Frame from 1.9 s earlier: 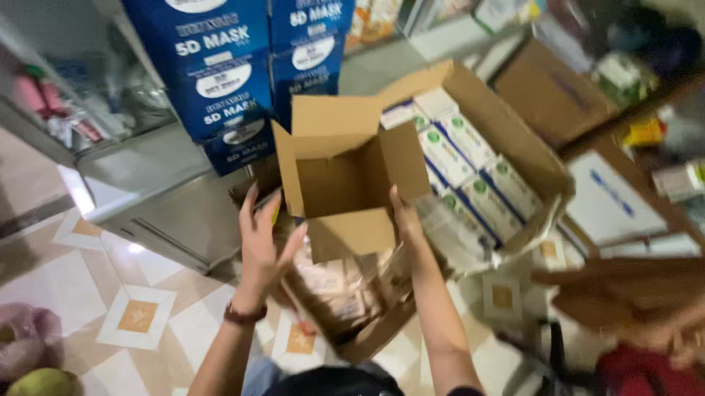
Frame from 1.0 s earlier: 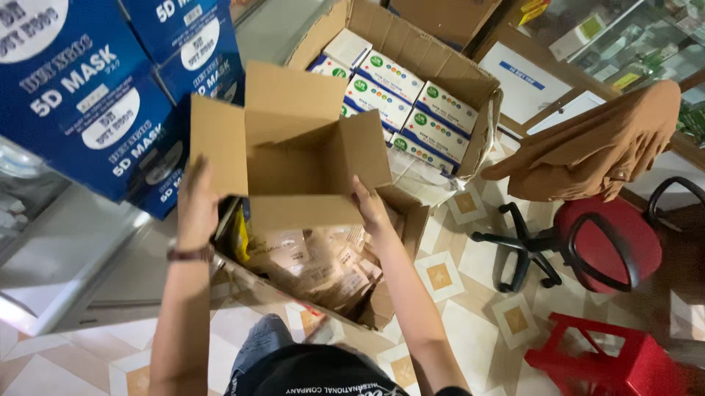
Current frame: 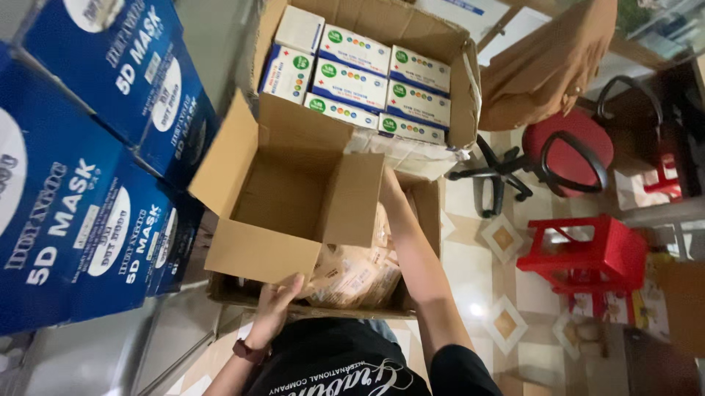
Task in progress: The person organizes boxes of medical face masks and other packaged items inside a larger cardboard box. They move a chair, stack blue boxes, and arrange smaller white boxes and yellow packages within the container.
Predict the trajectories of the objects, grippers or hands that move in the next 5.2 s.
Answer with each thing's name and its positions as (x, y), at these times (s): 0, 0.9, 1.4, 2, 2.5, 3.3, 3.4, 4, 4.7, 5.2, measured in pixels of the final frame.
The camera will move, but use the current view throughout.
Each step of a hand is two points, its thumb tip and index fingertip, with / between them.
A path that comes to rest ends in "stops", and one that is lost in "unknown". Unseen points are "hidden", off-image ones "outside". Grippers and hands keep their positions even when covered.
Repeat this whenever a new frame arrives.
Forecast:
small open cardboard box: (286, 192) (284, 176) (286, 182) (300, 182) (273, 188) (282, 219) (282, 219) (293, 226) (277, 220) (289, 216)
beige mask packet: (352, 275) (353, 266) (383, 234) (438, 196) (373, 184) (350, 215) (343, 223) (357, 254) (330, 254) (280, 224)
left hand: (300, 281)/(303, 270) (305, 266)/(316, 252) (317, 271)/(321, 264) (319, 279)/(329, 278) (299, 232)/(295, 202) (323, 278)/(308, 225) (331, 284)/(314, 229) (330, 283)/(337, 256) (314, 283)/(317, 244) (293, 261)/(301, 251)
right hand: (367, 153)/(353, 155) (337, 260)/(342, 259) (431, 238)/(434, 236) (474, 237)/(473, 215) (426, 210)/(429, 192) (393, 225)/(401, 228) (380, 232)/(387, 235) (313, 262)/(291, 238) (328, 165)/(323, 125) (327, 195)/(320, 167)

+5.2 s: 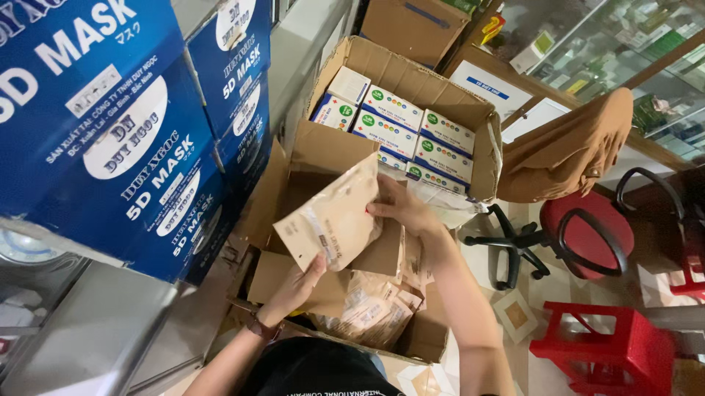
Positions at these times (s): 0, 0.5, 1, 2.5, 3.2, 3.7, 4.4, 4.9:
small open cardboard box: (328, 220) (326, 213) (323, 212) (339, 212) (334, 208) (322, 201) (328, 195) (342, 189)
beige mask packet: (334, 215) (330, 174) (316, 203) (329, 209) (329, 209) (324, 206) (332, 196) (332, 196)
left hand: (324, 260)/(330, 256) (340, 292)/(341, 264) (339, 293)/(345, 270) (278, 232)/(271, 205) (279, 169)/(285, 149) (313, 209)/(314, 205) (358, 226)/(362, 212) (378, 239)/(377, 222)
right hand: (370, 206)/(367, 181) (364, 171)/(363, 158) (329, 191)/(331, 177) (396, 222)/(394, 218) (353, 265)/(363, 245) (351, 256)/(362, 237) (384, 232)/(373, 234) (402, 241)/(389, 232)

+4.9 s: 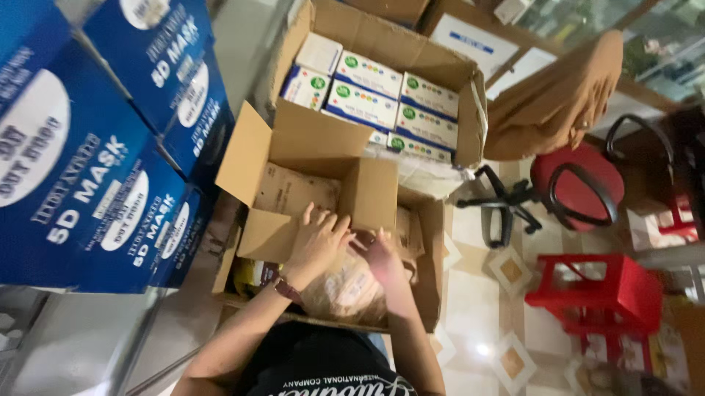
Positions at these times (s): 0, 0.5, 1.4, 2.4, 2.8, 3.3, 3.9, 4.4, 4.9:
small open cardboard box: (308, 187) (307, 181) (310, 188) (303, 192) (291, 191) (305, 201) (313, 199) (310, 185) (307, 185)
beige mask packet: (344, 288) (347, 278) (471, 232) (370, 250) (378, 173) (307, 198) (301, 201) (316, 194) (316, 194)
left hand: (351, 235)/(349, 217) (345, 227)/(348, 211) (361, 255)/(358, 221) (348, 252)/(351, 236) (337, 267)/(329, 224) (342, 286)/(334, 240) (349, 282)/(336, 247) (345, 268)/(341, 221) (346, 264)/(339, 219)
right hand: (378, 232)/(365, 224) (361, 273)/(371, 266) (452, 277)/(454, 278) (379, 219)/(366, 194) (408, 160)/(405, 153) (328, 183)/(325, 176) (337, 201)/(332, 179) (413, 228)/(412, 218) (365, 229)/(390, 203)

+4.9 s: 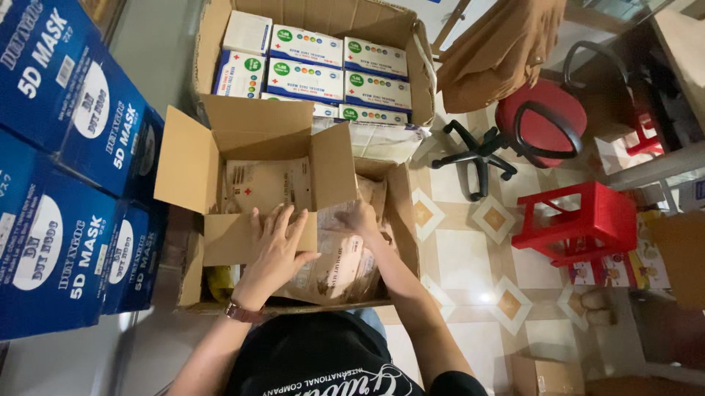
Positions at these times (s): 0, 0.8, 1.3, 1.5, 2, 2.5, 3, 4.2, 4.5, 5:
small open cardboard box: (262, 181) (265, 180) (265, 174) (270, 180) (275, 187) (269, 182) (246, 180) (275, 203) (267, 205) (261, 194)
beige mask packet: (336, 267) (342, 267) (329, 268) (353, 263) (393, 266) (368, 258) (278, 230) (237, 205) (219, 206) (219, 206)
left hand: (319, 254)/(303, 210) (320, 255)/(312, 212) (311, 244)/(299, 209) (318, 250)/(308, 215) (330, 259)/(322, 225) (315, 243)/(307, 214) (296, 237)/(283, 198) (296, 234)/(289, 233) (299, 245)/(289, 235) (299, 257)/(294, 220)
right hand: (339, 215)/(360, 185) (371, 226)/(378, 207) (348, 253)/(351, 238) (381, 239)/(386, 233) (428, 253)/(429, 248) (436, 236)/(436, 235) (392, 223)/(395, 218) (331, 273)/(311, 258) (332, 266)/(312, 254) (342, 254)/(333, 231)

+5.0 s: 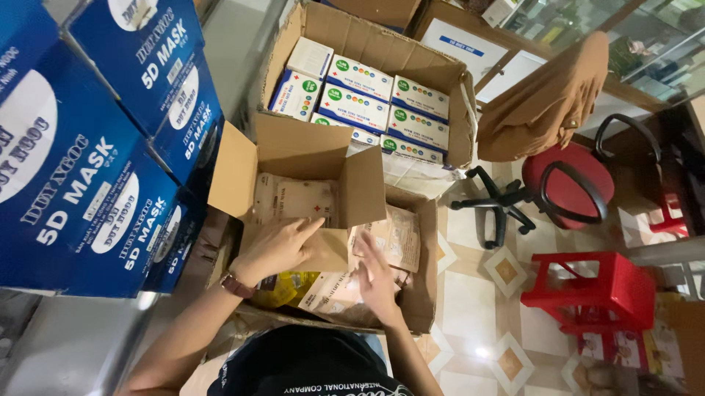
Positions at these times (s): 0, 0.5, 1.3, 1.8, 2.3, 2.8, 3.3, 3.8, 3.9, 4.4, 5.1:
small open cardboard box: (297, 192) (288, 201) (286, 201) (283, 190) (282, 192) (284, 198) (309, 200) (316, 193) (321, 194) (329, 199) (318, 198)
beige mask packet: hidden hidden hidden hidden hidden hidden hidden (370, 276) (370, 276) (368, 281) (439, 248)
left hand: (321, 259)/(321, 222) (285, 284)/(325, 250) (315, 291)/(324, 234) (276, 268)/(311, 222) (267, 261)/(307, 227) (283, 270)/(315, 232) (310, 272)/(340, 237) (336, 282)/(342, 238) (338, 277)/(345, 239) (346, 274)/(356, 246) (352, 280)/(367, 247)
right hand: (362, 264)/(358, 240) (370, 264)/(370, 253) (389, 257)/(387, 248) (336, 265)/(335, 245) (307, 256)/(304, 224) (333, 273)/(329, 247) (359, 269)/(357, 247) (405, 263)/(406, 251) (398, 266)/(397, 255) (394, 242)/(388, 243) (406, 280)/(415, 267)

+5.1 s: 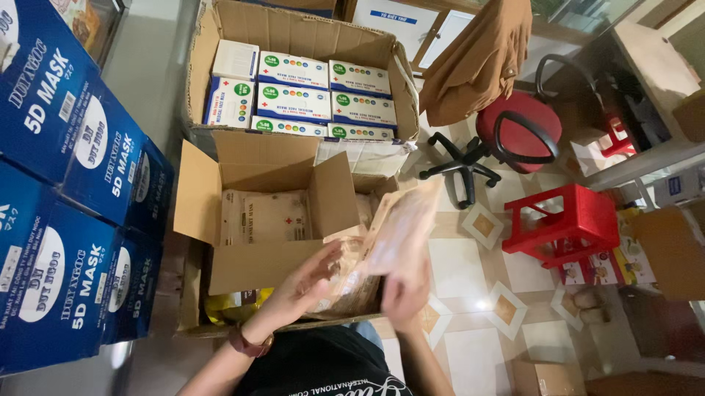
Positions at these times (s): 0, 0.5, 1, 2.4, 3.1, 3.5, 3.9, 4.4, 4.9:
beige mask packet: (394, 233) (312, 258) (280, 205) (274, 216) (265, 210) (265, 210) (265, 210) hidden hidden
beige mask packet: hidden hidden (335, 292) (335, 292) (338, 278) (416, 221) (358, 246) (292, 197) (271, 205)
left hand: (323, 282)/(335, 247) (270, 269)/(288, 267) (242, 207)/(229, 169) (278, 231)/(280, 215) (298, 249)/(304, 233) (318, 256)/(326, 237) (307, 244)/(311, 208) (260, 212)/(259, 165) (244, 211)/(247, 178)
right hand: (384, 271)/(390, 256) (361, 279)/(376, 251) (356, 241)/(357, 223) (362, 264)/(363, 253) (361, 271)/(366, 266) (433, 248)/(439, 250) (374, 271)/(379, 283) (351, 252)/(354, 255) (381, 258)/(379, 250)

